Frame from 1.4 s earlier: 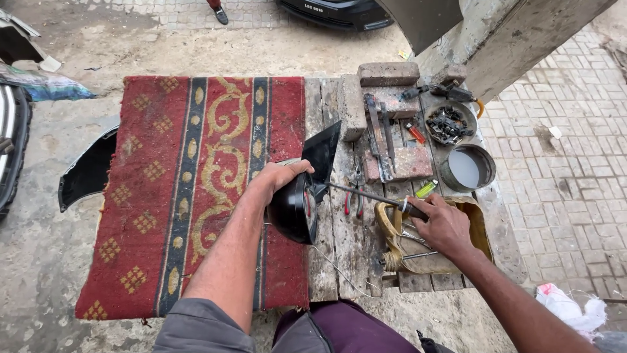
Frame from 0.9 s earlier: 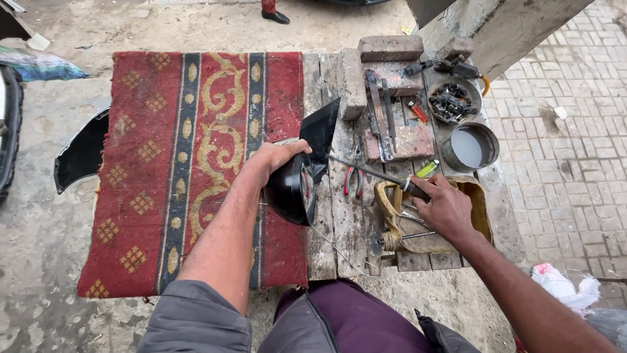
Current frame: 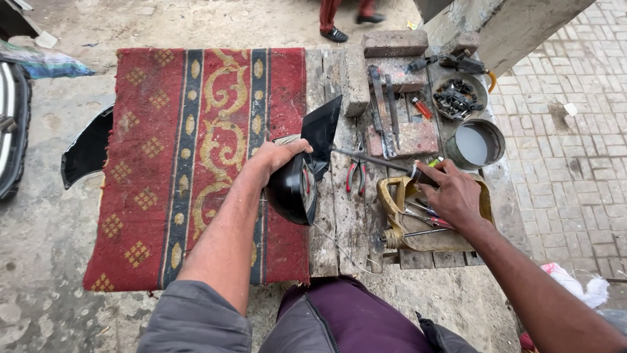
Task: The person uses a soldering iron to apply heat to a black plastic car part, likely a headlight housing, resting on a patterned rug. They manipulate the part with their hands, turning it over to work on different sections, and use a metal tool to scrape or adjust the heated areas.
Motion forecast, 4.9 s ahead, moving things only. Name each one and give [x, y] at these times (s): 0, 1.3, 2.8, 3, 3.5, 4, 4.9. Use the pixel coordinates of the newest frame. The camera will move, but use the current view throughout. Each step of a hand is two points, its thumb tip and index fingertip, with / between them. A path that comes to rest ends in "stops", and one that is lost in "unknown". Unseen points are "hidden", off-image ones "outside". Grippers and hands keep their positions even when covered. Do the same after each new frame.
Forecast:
long metal file with dark handle: [394, 166] [392, 164] [354, 191] [353, 199] [353, 205] stops
left hand: [313, 152]/[288, 153] [312, 161]/[290, 166] [312, 147]/[295, 164] stops
right hand: [422, 187]/[417, 167] [418, 187]/[415, 165] [365, 203]/[366, 189] [362, 212]/[359, 200] [362, 216]/[358, 205] [361, 214]/[357, 204] [360, 219]/[359, 209]

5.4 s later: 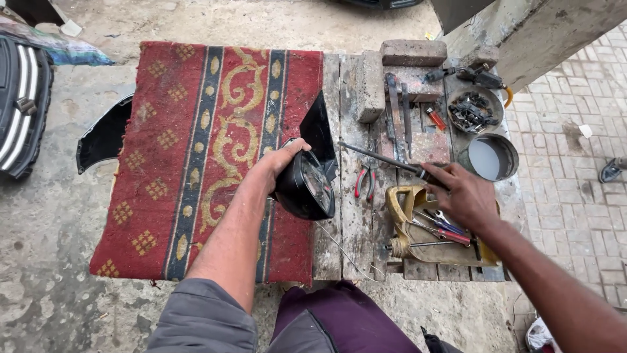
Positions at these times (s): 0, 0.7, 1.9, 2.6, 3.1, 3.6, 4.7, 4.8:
long metal file with dark handle: [400, 165] [397, 152] [398, 154] [397, 172] [403, 168] [407, 163] [402, 174] [403, 173]
left hand: [318, 152]/[300, 163] [316, 150]/[294, 160] [329, 150]/[308, 155] [335, 147]/[306, 152] stops
right hand: [431, 187]/[424, 169] [431, 167]/[419, 148] [429, 175]/[419, 156] [425, 192]/[414, 174] [432, 183]/[416, 171] [437, 174]/[417, 164] [430, 189]/[414, 174] [430, 187]/[416, 172]

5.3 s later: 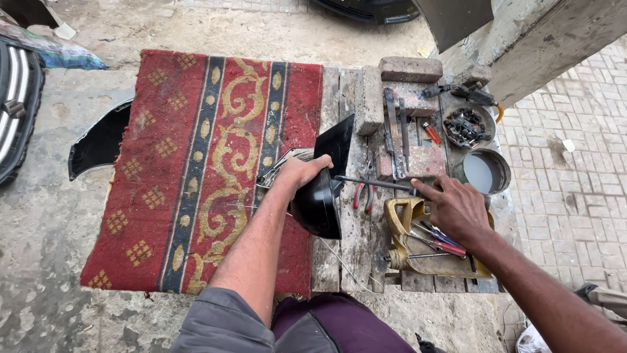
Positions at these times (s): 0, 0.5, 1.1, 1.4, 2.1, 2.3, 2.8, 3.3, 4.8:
long metal file with dark handle: [402, 187] [402, 184] [404, 188] [403, 181] [399, 183] [397, 183] [399, 192] [402, 180] [362, 220]
right hand: [431, 199]/[414, 185] [429, 196]/[413, 183] [431, 202]/[418, 187] [432, 200]/[422, 185] [421, 207]/[416, 188] [420, 208]/[414, 189] [424, 211]/[414, 195] [431, 201]/[421, 182] [366, 232]/[361, 227]

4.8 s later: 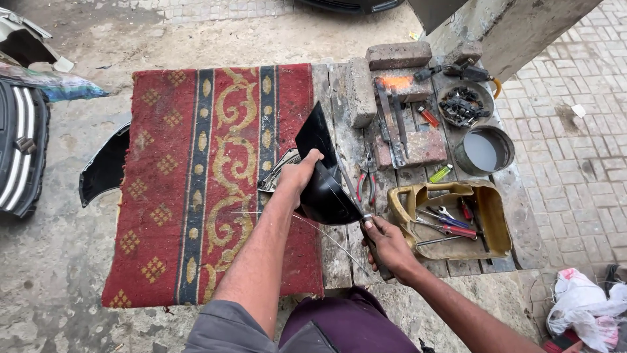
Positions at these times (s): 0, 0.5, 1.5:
long metal file with dark handle: [364, 212] [361, 212] [406, 159]
right hand: [370, 223]/[365, 218] [369, 226]/[367, 217] [438, 177]/[427, 159]

